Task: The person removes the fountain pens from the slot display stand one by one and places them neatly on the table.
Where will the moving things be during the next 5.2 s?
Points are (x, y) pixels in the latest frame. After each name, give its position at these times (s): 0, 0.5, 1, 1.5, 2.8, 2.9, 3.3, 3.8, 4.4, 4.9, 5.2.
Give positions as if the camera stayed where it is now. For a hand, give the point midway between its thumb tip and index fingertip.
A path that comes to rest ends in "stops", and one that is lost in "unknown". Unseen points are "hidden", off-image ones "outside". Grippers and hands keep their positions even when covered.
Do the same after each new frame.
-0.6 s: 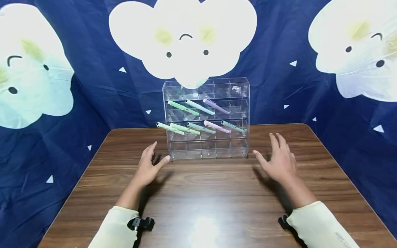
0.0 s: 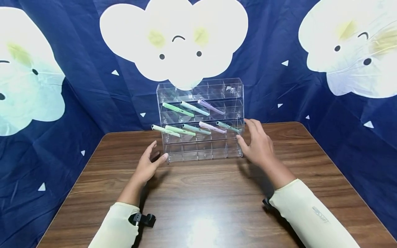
mint teal fountain pen: (228, 127) (228, 127) (228, 127) (228, 127) (224, 125) (224, 125) (226, 122) (225, 118) (215, 136) (202, 151) (195, 160)
right hand: (236, 128) (226, 127) (220, 126) (220, 126) (219, 126) (219, 127) (219, 122) (219, 118) (210, 124) (195, 140) (188, 148)

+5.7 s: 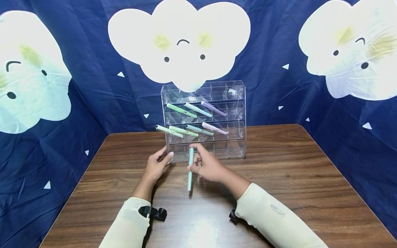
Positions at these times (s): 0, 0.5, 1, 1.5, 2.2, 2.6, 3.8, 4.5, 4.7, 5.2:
mint teal fountain pen: (190, 169) (184, 177) (180, 182) (180, 187) stops
right hand: (183, 157) (176, 166) (173, 171) (172, 177) (172, 174) (180, 170) (209, 140) (208, 127) stops

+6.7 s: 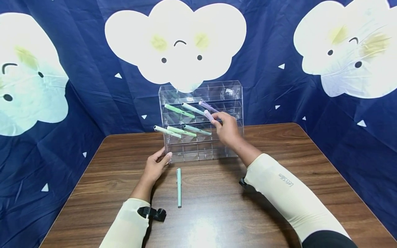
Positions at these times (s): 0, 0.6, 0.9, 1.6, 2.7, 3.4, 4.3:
pale pink fountain pen: (214, 122) (215, 114) (214, 123) (204, 146) (191, 169) (188, 180) (186, 185)
right hand: (206, 119) (207, 112) (206, 113) (195, 133) (184, 157) (178, 170) (178, 176)

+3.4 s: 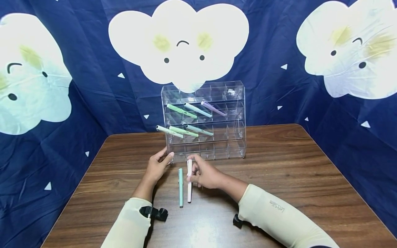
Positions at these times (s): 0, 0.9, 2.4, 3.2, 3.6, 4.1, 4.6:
right hand: (180, 170) (179, 176) (181, 171) (186, 152) (192, 135) (192, 130) (190, 130)

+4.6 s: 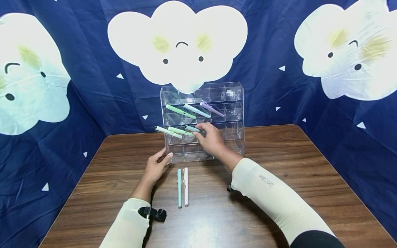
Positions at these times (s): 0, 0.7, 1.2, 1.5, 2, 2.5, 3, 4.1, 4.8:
teal fountain pen: (198, 130) (198, 130) (198, 127) (198, 127) (197, 124) (197, 130) (195, 148) (192, 171) (193, 181)
right hand: (189, 131) (189, 131) (190, 128) (190, 127) (189, 124) (189, 127) (187, 135) (184, 159) (183, 170)

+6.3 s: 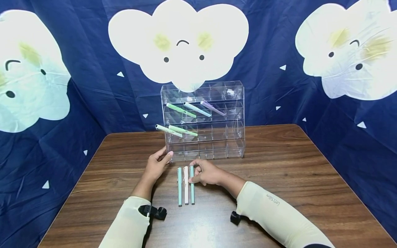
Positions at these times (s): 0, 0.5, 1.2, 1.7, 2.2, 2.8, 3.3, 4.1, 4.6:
right hand: (183, 174) (183, 174) (183, 169) (181, 160) (180, 142) (177, 133) (174, 131) (173, 130) (174, 127)

